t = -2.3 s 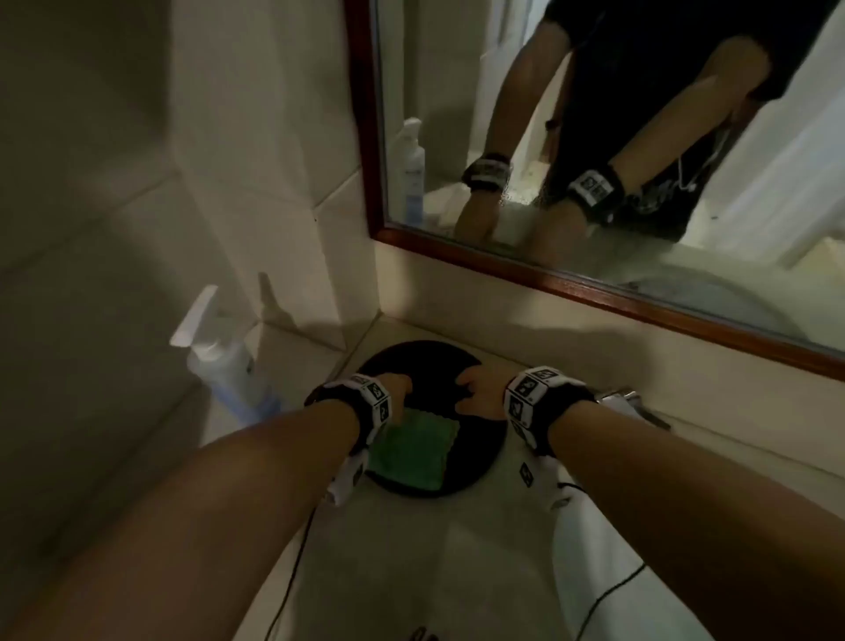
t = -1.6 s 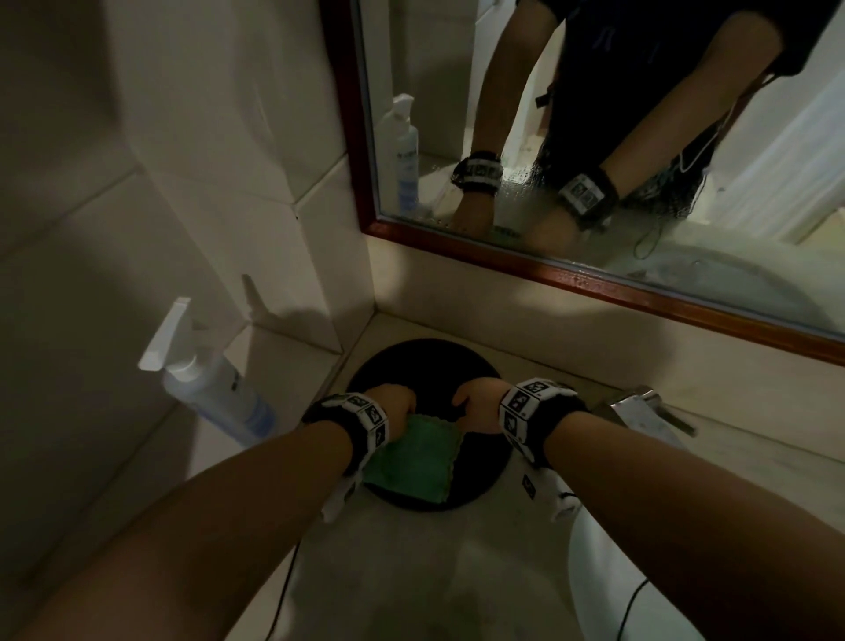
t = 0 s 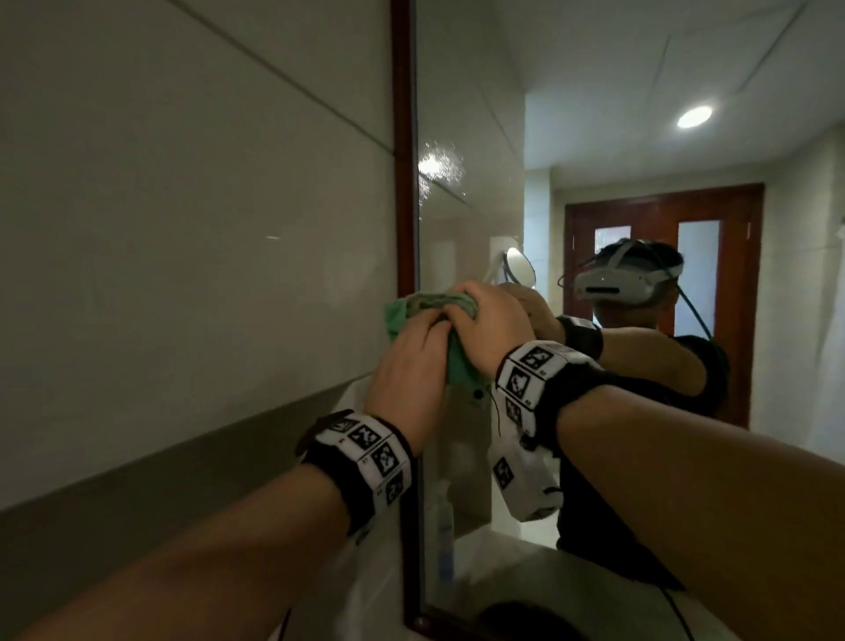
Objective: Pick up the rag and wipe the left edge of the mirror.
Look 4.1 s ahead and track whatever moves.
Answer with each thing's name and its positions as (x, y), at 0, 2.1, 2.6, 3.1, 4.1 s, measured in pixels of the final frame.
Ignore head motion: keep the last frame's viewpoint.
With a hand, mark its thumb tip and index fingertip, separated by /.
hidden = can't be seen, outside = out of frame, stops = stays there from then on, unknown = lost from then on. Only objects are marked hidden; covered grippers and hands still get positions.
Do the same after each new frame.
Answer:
green rag: (433, 330) (429, 138) (436, 225) (432, 183) (462, 192)
right hand: (447, 299)/(447, 304) (420, 169)/(419, 118) (430, 265)/(422, 231) (430, 200)/(435, 172) (455, 204)/(457, 182)

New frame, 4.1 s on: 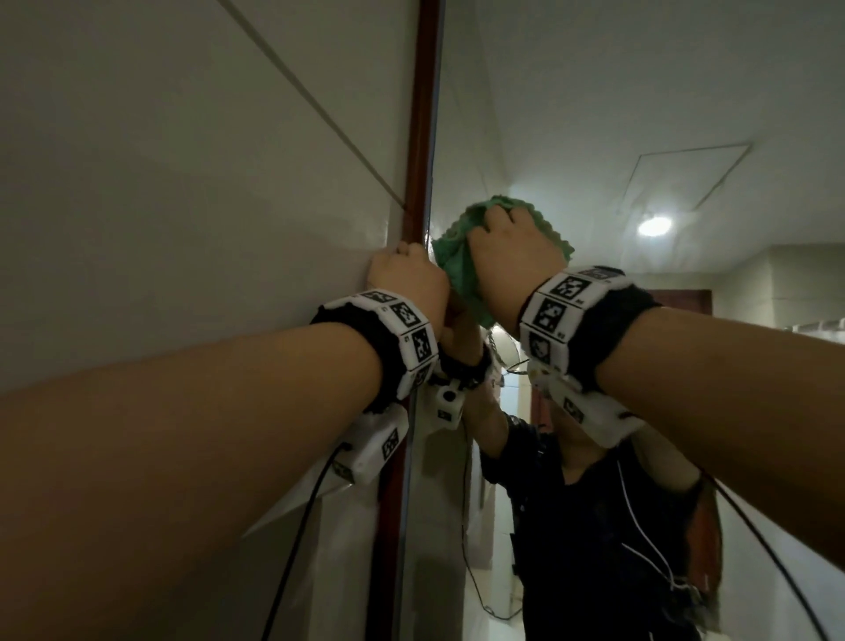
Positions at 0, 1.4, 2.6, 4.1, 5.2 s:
green rag: (494, 251) (460, 232) (456, 417) (467, 348) (545, 322)
left hand: (433, 302)/(422, 278) (427, 299)/(423, 267) (426, 296)/(425, 253) (417, 336)/(414, 310) (415, 384)/(414, 338)
right hand: (476, 266)/(478, 243) (436, 257)/(438, 224) (454, 452)/(444, 450) (443, 385)/(437, 374) (525, 370)/(524, 307)

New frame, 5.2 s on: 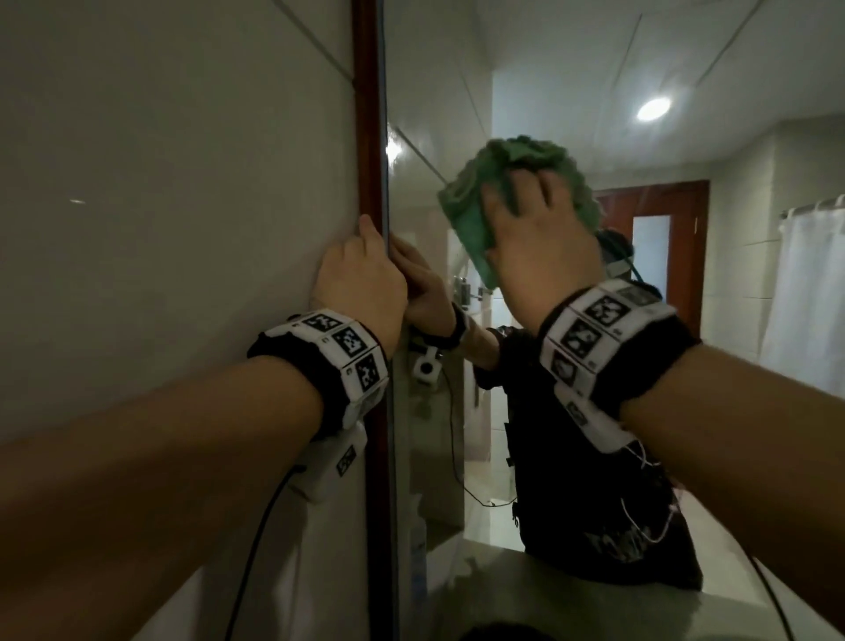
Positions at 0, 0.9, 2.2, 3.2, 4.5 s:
green rag: (515, 201) (516, 315) (429, 254) (477, 337) (457, 383)
left hand: (385, 281)/(381, 235) (385, 278)/(382, 237) (384, 348)/(381, 313) (373, 350)/(374, 311) (381, 400)/(369, 393)
right hand: (496, 255)/(492, 187) (502, 362)/(489, 312) (408, 289)/(399, 235) (470, 377)/(455, 333) (441, 416)/(441, 368)

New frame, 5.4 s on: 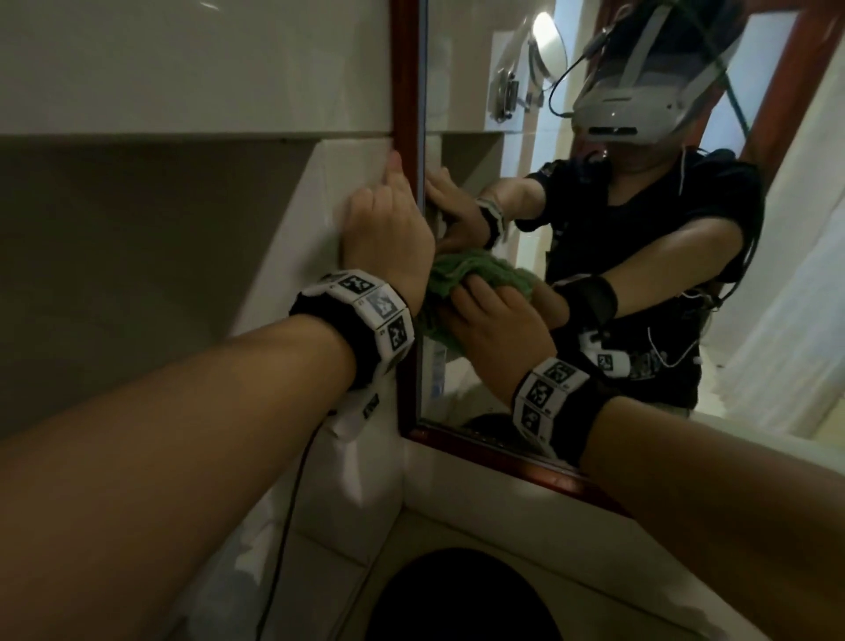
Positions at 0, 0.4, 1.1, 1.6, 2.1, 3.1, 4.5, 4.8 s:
green rag: (473, 291) (483, 183) (486, 232) (468, 269) (512, 261) (481, 344) (462, 336) (494, 315)
left hand: (414, 209)/(402, 167) (409, 272)/(403, 232) (408, 267)/(408, 238) (405, 264)/(401, 240) (409, 268)/(401, 226) stops
right hand: (469, 332)/(449, 298) (470, 228)/(464, 185) (482, 277)/(459, 231) (450, 313)/(433, 282) (509, 305)/(487, 264) (483, 386)/(464, 365) (461, 386)/(439, 355) (490, 353)/(469, 321)

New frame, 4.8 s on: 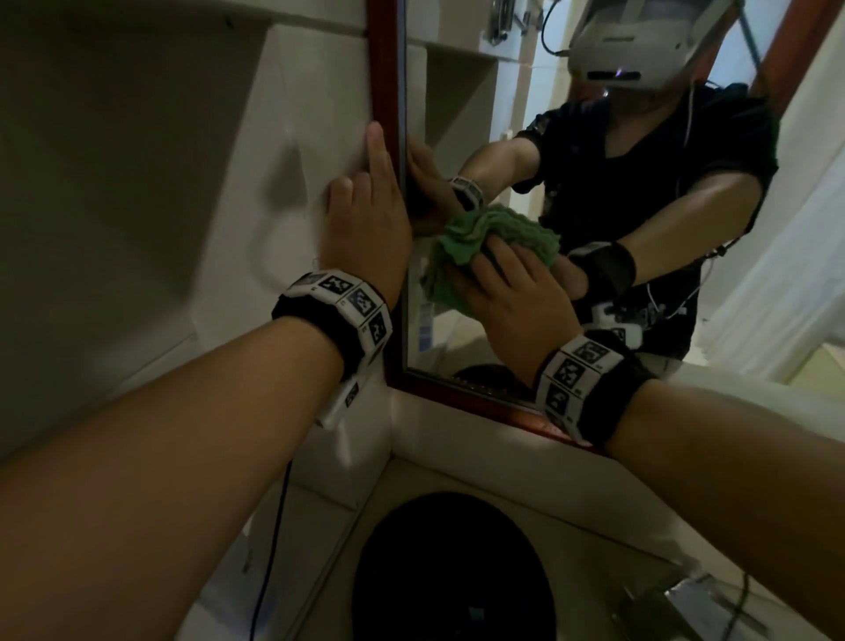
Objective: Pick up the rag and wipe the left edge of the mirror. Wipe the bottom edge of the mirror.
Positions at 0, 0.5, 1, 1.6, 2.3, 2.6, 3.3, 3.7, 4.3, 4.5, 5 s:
green rag: (486, 255) (437, 339) (461, 358) (444, 350) (454, 359) (468, 368) (525, 354) (542, 328) (573, 327) (552, 359) (505, 354)
left hand: (394, 205)/(381, 159) (396, 202)/(386, 156) (393, 202)/(380, 157) (398, 210)/(393, 167) (452, 393)/(458, 366) (478, 406)/(467, 395) (532, 380)/(545, 351) (551, 359)/(576, 323) (578, 362)/(601, 338) (552, 382)/(578, 369) (498, 381)/(526, 355)
right hand: (480, 296)/(459, 262) (443, 378)/(429, 358) (477, 403)/(449, 377) (448, 386)/(430, 367) (491, 425)/(478, 409) (581, 448)/(566, 466) (588, 444)/(585, 455) (595, 444)/(593, 444) (604, 442)/(607, 454) stops

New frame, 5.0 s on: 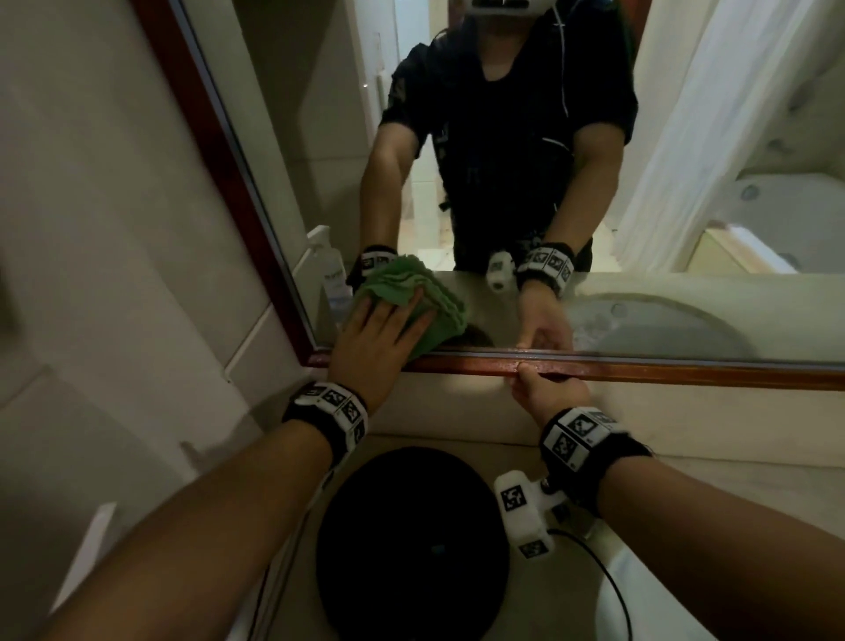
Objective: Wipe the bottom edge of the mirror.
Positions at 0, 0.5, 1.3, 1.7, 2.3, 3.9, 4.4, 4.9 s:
green rag: (407, 307) (361, 257) (389, 294) (477, 198) (399, 272) (491, 307) (572, 197) (606, 190)
left hand: (407, 335)/(426, 302) (382, 299)/(372, 248) (392, 315)/(408, 291) (478, 252)/(501, 196) (395, 287)/(431, 274) (491, 337)/(525, 322) (564, 262)/(600, 188) (597, 263)/(629, 184)

